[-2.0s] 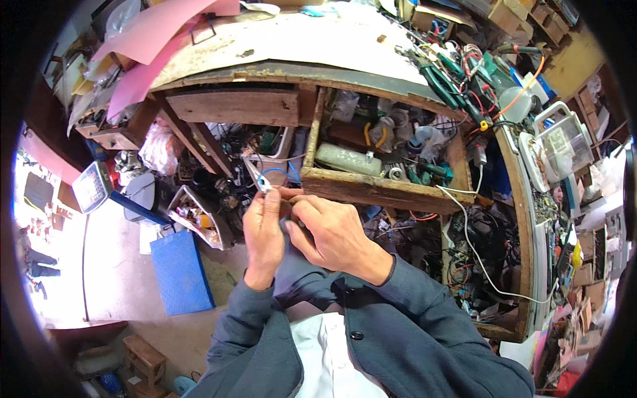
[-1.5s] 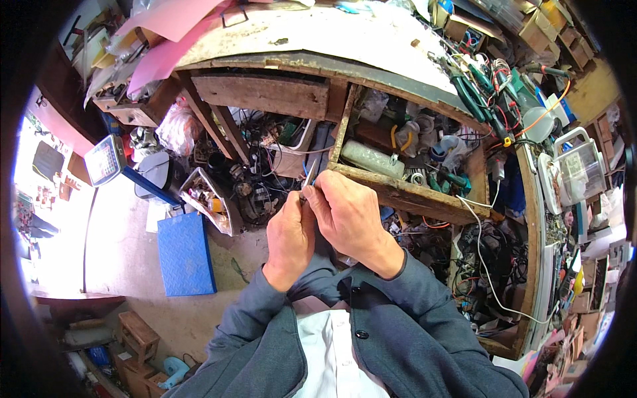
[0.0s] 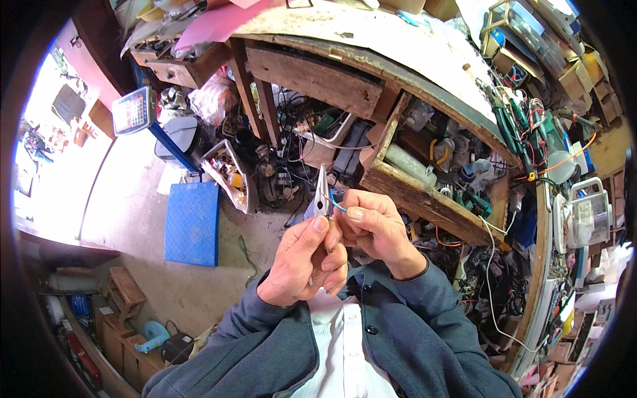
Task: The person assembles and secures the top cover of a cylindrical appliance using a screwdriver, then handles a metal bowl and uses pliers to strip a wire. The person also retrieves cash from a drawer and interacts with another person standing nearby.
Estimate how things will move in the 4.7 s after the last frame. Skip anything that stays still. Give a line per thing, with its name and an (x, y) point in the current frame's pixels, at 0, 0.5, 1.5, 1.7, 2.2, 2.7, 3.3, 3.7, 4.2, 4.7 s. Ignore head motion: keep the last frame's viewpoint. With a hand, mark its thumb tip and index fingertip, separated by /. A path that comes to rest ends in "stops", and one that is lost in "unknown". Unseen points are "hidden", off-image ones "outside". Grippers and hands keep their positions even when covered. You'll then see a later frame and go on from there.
silver needle-nose pliers: (321, 204) (324, 207) (334, 227) (318, 220) (221, 201) (189, 210) (236, 209) (247, 203) (251, 200) (256, 188)
short blue wire: (337, 204) (295, 190) (357, 227) (359, 242) (368, 243) (324, 223) (272, 198) (281, 185) (286, 189) (290, 197)
left hand: (316, 215)/(329, 247) (324, 221)/(330, 245) (331, 234)/(340, 261) (315, 228)/(327, 255) (219, 204)/(230, 217) (193, 217)/(205, 233) (234, 217)/(244, 241) (252, 210)/(266, 212) (272, 205)/(280, 204) (280, 189)/(280, 195)
right hand: (356, 203)/(354, 225) (335, 205)/(340, 220) (372, 251)/(375, 246) (384, 264)/(384, 260) (385, 258)/(384, 251) (306, 200)/(315, 196) (272, 210)/(269, 208) (288, 191)/(284, 193) (294, 190)/(295, 184) (305, 198)/(303, 191)

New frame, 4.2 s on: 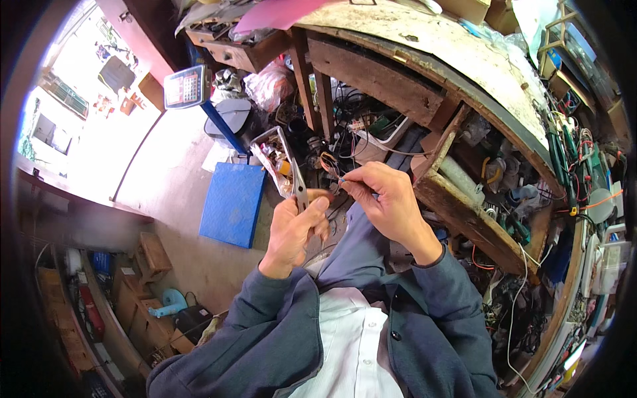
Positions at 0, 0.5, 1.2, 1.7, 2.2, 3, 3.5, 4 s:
silver needle-nose pliers: (301, 191) (308, 180) (303, 178) (304, 179) (346, 222) (351, 210) stops
short blue wire: (338, 185) (341, 194) (343, 193) (344, 193) (368, 182) (361, 198) (364, 200) (370, 182)
left hand: (321, 199)/(329, 199) (332, 184)/(330, 190) (332, 181)/(333, 190) (327, 181)/(331, 187) (356, 239)/(364, 216) (358, 224)/(367, 217) (362, 223)/(365, 223) (363, 219)/(367, 228)
right hand: (347, 187)/(348, 182) (356, 197)/(355, 189) (348, 203)/(347, 186) (356, 199)/(354, 190) (372, 185)/(373, 183) (366, 203)/(371, 199) (369, 204)/(371, 198) (364, 202)/(365, 199)

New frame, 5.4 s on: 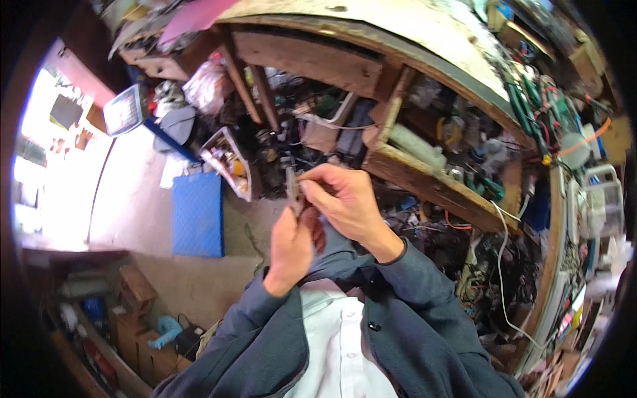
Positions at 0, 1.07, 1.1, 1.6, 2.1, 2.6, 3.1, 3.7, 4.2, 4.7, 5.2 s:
silver needle-nose pliers: (294, 194) (285, 183) (285, 183) (289, 187) (293, 193) (293, 197) (290, 195) (257, 202) (268, 200) (282, 198) (282, 200)
short blue wire: hidden (305, 176) (305, 177) (309, 188) (311, 191) (311, 194) (303, 194) (279, 192) (298, 215) (290, 181) (250, 178)
yellow-handled cutters: (447, 132) (439, 111) (438, 111) (332, 182) (334, 182) (325, 190) (320, 188) (355, 142) (301, 175) (321, 170) (310, 168)
left hand: (309, 207)/(315, 209) (300, 194)/(305, 204) (299, 194)/(305, 204) (298, 197)/(309, 211) (299, 203)/(312, 219) (300, 206)/(312, 225) (293, 205)/(308, 223) (264, 210)/(287, 232) (274, 211)/(289, 232) (293, 206)/(301, 225) (295, 208)/(300, 223)
right hand: (307, 187)/(304, 176) (457, 110)/(449, 106) (452, 111)/(443, 109) (339, 189)/(333, 172) (332, 191)/(346, 186) (330, 197)/(336, 192) (311, 195)/(331, 200) (330, 154)/(345, 162) (288, 192)/(284, 185) (293, 188)/(302, 181) (292, 184)/(295, 181)

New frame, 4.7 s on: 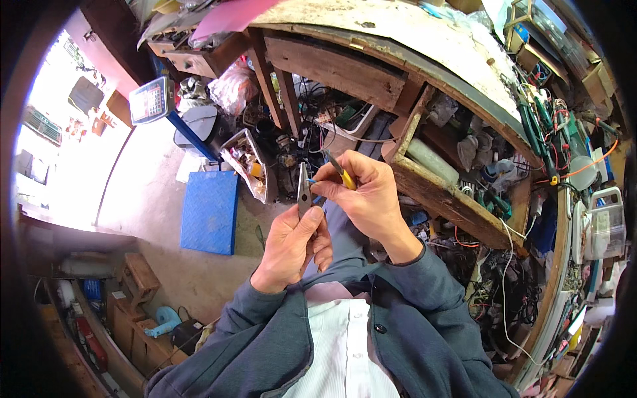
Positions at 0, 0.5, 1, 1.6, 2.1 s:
silver needle-nose pliers: (304, 198) (302, 201) (307, 203) (303, 204) (268, 204)
short blue wire: (313, 183) (274, 177) (282, 189) (275, 194) hidden
yellow-handled cutters: (343, 175) (333, 172) (328, 179) (313, 179) (341, 168)
left hand: (314, 206)/(319, 226) (314, 209)/(318, 224) (319, 210)/(324, 221) (317, 216)/(321, 228) (277, 212)/(286, 229)
right hand: (315, 190)/(324, 184) (314, 186)/(317, 184) (317, 184)/(323, 179) (316, 176)/(319, 171) (332, 173)/(341, 174)

